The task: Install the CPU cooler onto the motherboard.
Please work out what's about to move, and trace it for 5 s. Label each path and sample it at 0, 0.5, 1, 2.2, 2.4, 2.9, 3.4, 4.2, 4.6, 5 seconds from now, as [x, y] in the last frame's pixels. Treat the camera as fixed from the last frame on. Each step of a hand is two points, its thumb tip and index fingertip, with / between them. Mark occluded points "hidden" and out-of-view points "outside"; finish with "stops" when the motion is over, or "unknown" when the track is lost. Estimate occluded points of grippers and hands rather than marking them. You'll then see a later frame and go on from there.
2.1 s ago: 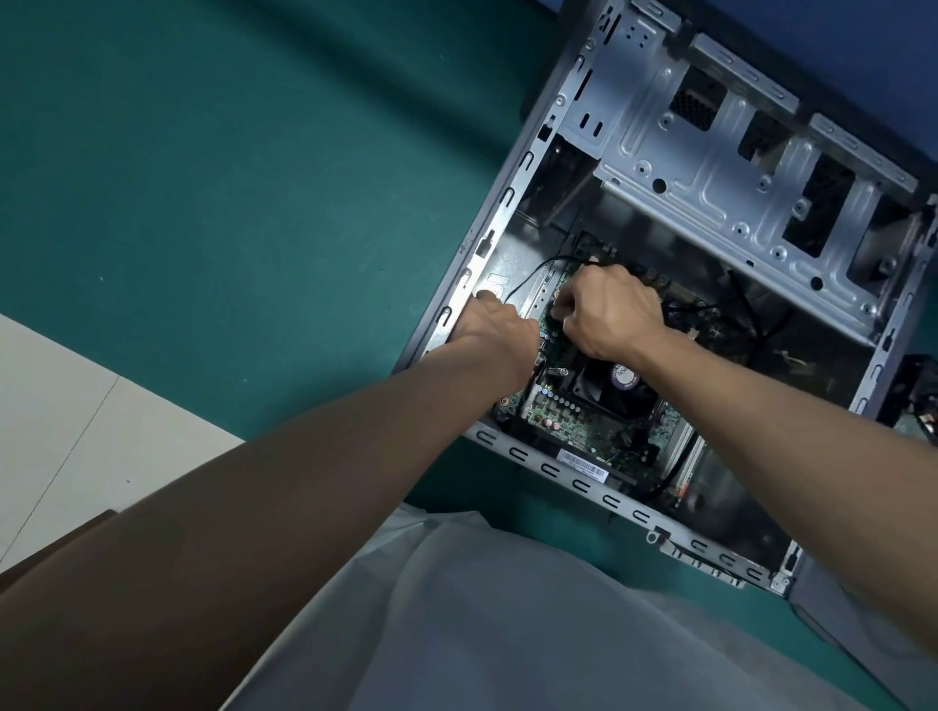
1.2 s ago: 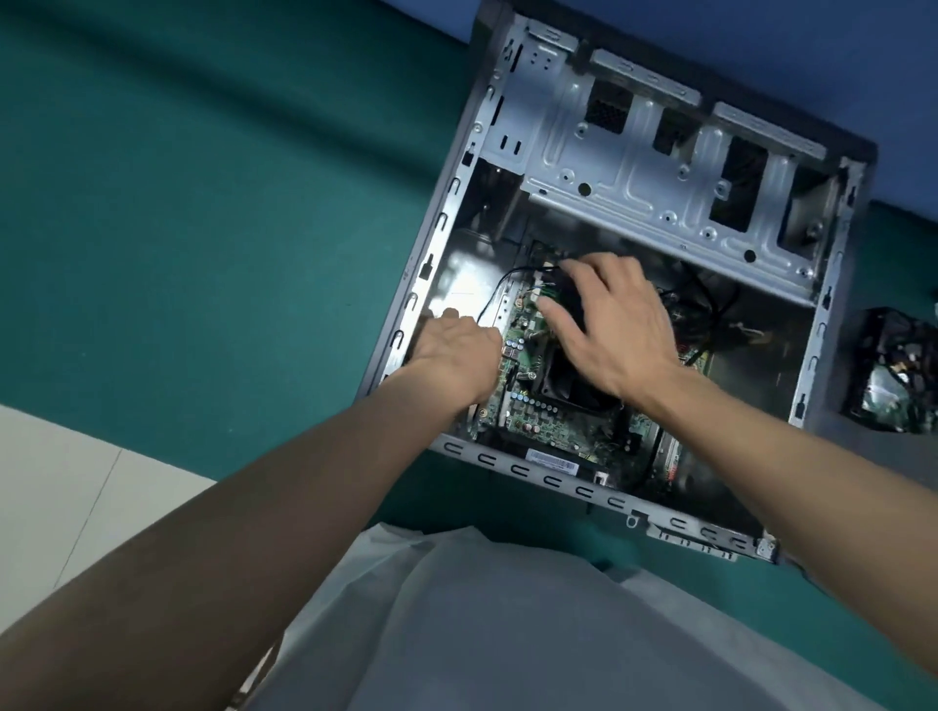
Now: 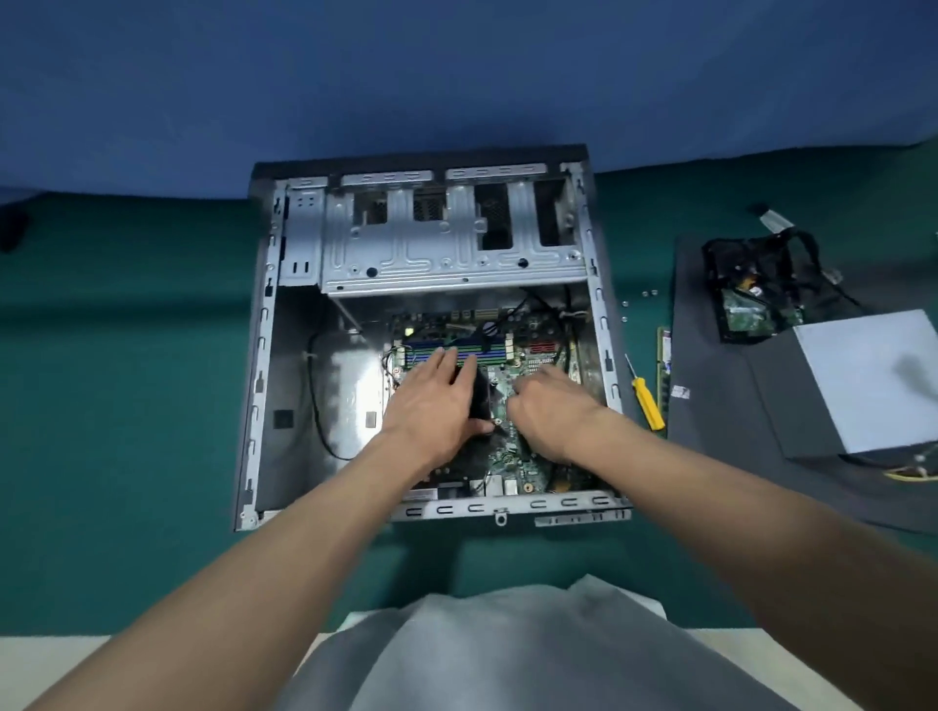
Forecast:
yellow-handled screwdriver: [645, 399] [645, 399] [666, 356] [516, 362] [521, 355] [528, 330] [530, 328] [505, 347] [502, 365] hidden
left hand: [495, 418]/[472, 343] [492, 418]/[482, 342] [501, 418]/[487, 344] [509, 432]/[487, 340] stops
right hand: [535, 420]/[523, 411] [675, 348]/[671, 343] [661, 368]/[673, 365] [541, 380]/[537, 341] [526, 360]/[535, 354] [509, 331]/[528, 342] [510, 323]/[531, 333] [504, 344]/[514, 343] [499, 325]/[514, 340] [498, 352]/[513, 351]

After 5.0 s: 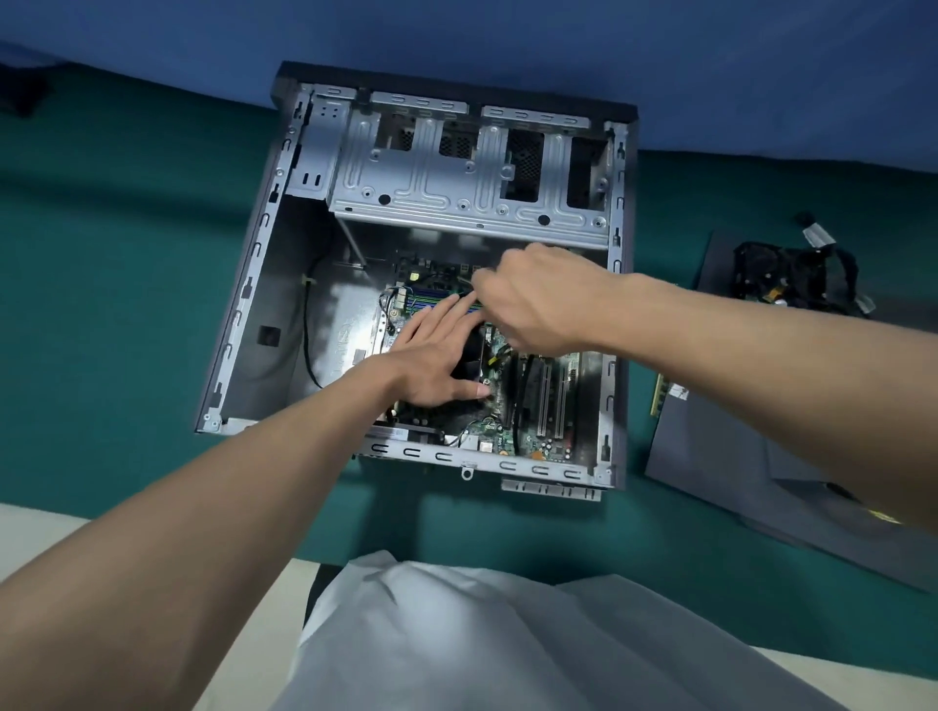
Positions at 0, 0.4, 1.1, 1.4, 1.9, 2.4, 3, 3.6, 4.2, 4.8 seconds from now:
right hand: [496, 303]/[511, 304] [499, 285]/[492, 272] [486, 303]/[495, 307] [488, 284]/[503, 283] [502, 282]/[523, 286] [502, 284]/[519, 297] [516, 293]/[515, 307] [518, 301]/[523, 315] [503, 292]/[513, 305] [504, 281]/[512, 302]

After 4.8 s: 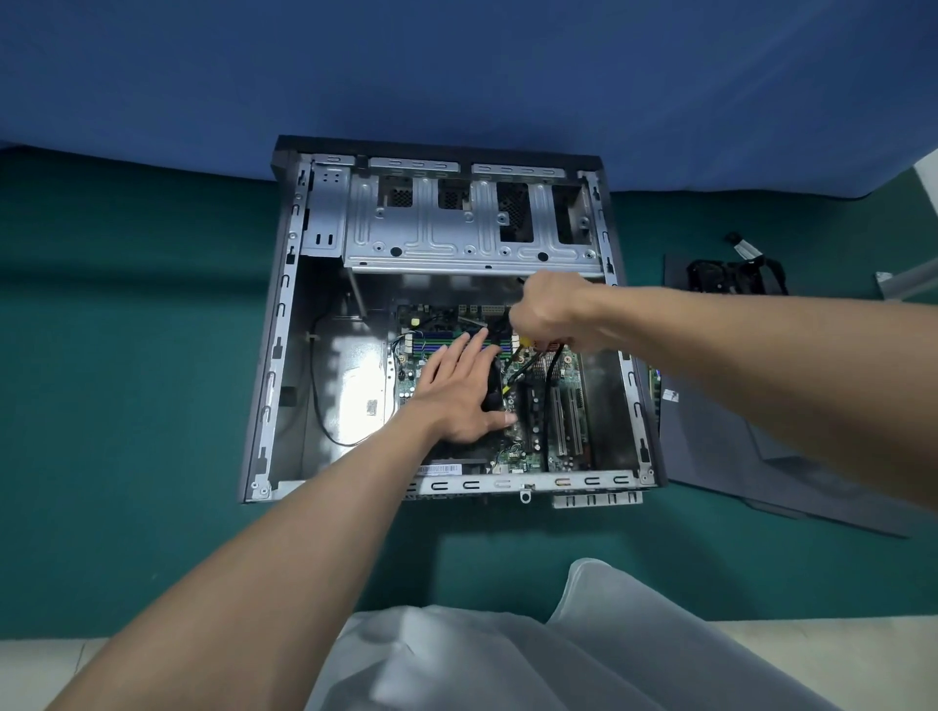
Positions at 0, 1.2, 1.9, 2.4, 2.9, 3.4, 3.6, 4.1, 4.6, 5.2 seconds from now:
right hand: [519, 315]/[532, 333] [526, 317]/[549, 329] [521, 325]/[538, 329] [525, 323]/[536, 335] [520, 339]/[536, 336] [528, 328]/[529, 338] [526, 331]/[525, 334] [518, 328]/[523, 336] [528, 322]/[551, 335] [516, 325]/[530, 336]

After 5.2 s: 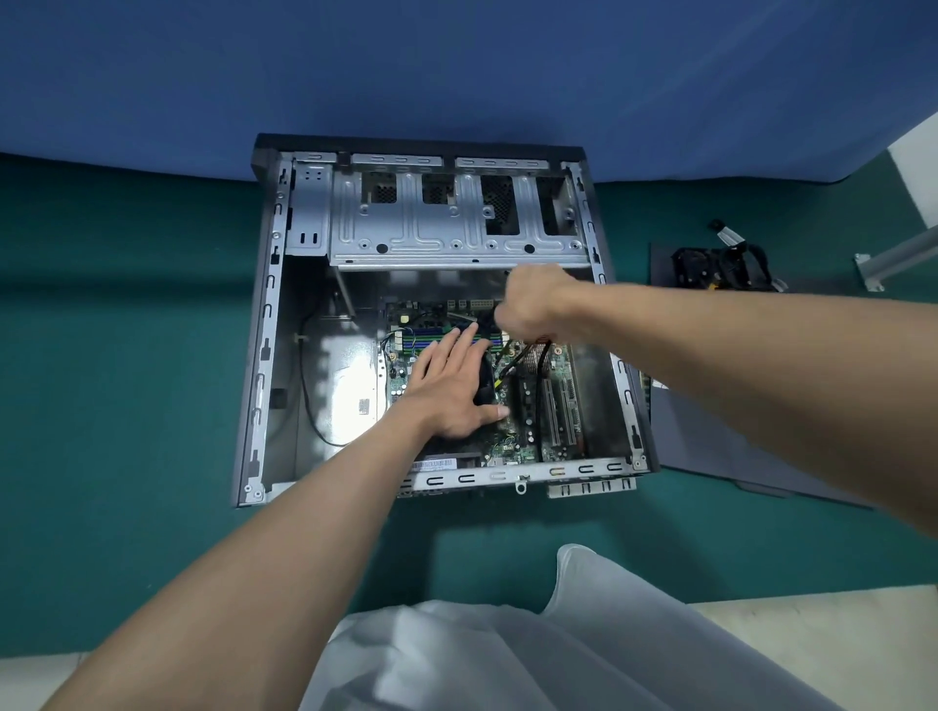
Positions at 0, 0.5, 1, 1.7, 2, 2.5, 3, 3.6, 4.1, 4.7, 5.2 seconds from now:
right hand: [507, 316]/[520, 326] [518, 331]/[535, 338] [521, 329]/[518, 330] [508, 334]/[522, 334] [526, 316]/[531, 327] [513, 323]/[541, 321] [507, 324]/[509, 321] [495, 327]/[504, 322] [508, 318]/[520, 321] [504, 332]/[514, 326] [507, 321]/[521, 326]

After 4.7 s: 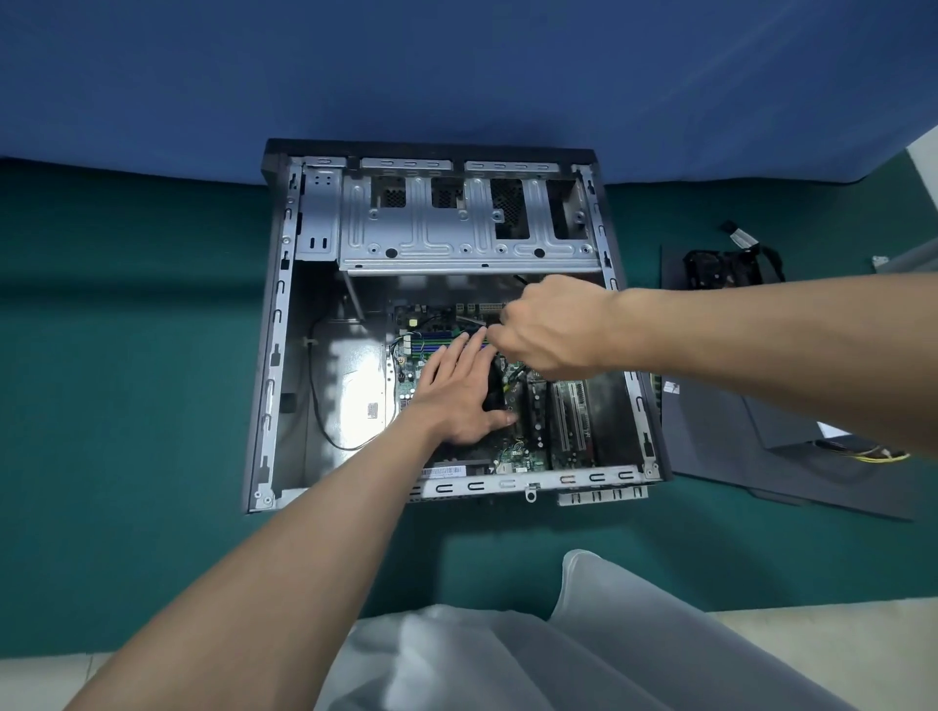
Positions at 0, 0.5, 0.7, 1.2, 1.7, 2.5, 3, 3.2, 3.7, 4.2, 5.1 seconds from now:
right hand: [513, 338]/[522, 332] [516, 327]/[530, 332] [516, 317]/[537, 321] [521, 325]/[539, 323] [509, 335]/[524, 335] [515, 308]/[535, 316] [515, 319]/[539, 321] [518, 333]/[543, 334] [508, 312]/[528, 315] [522, 333]/[538, 345] [511, 331]/[526, 336]

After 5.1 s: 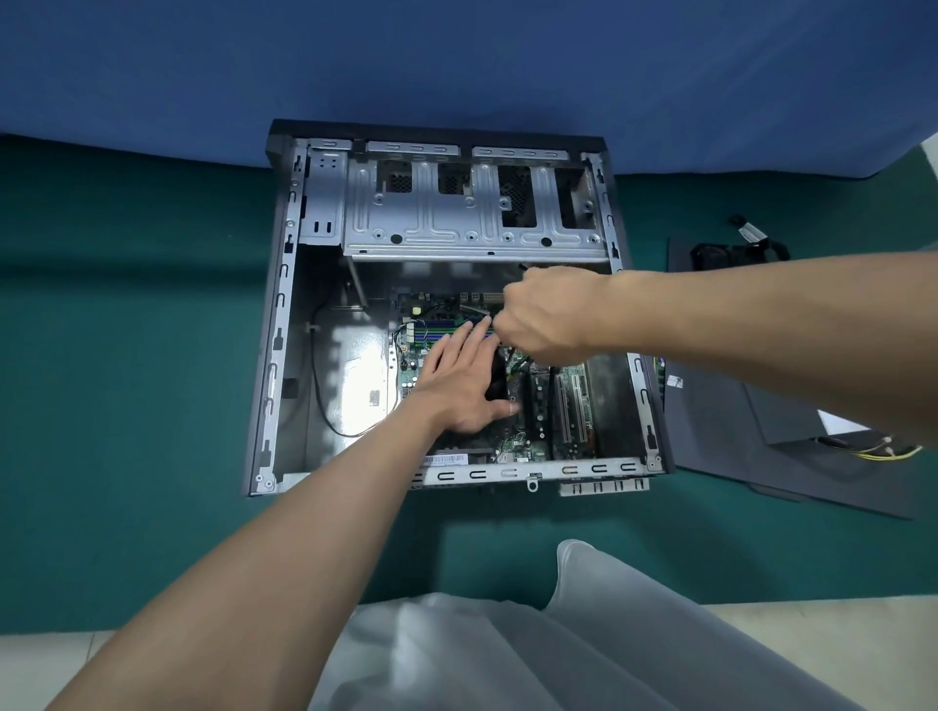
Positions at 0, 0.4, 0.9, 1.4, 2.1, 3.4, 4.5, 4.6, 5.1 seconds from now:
yellow-handled screwdriver: hidden hidden [523, 339] [520, 332] hidden [534, 332] [537, 319] [540, 326] [549, 321]
right hand: [517, 321]/[532, 327] [532, 315]/[549, 320] [525, 310]/[526, 307] [526, 328]/[535, 316] [507, 320]/[525, 317] [522, 321]/[548, 327] [545, 302]/[546, 307] [537, 317]/[562, 322] [549, 291]/[571, 303]

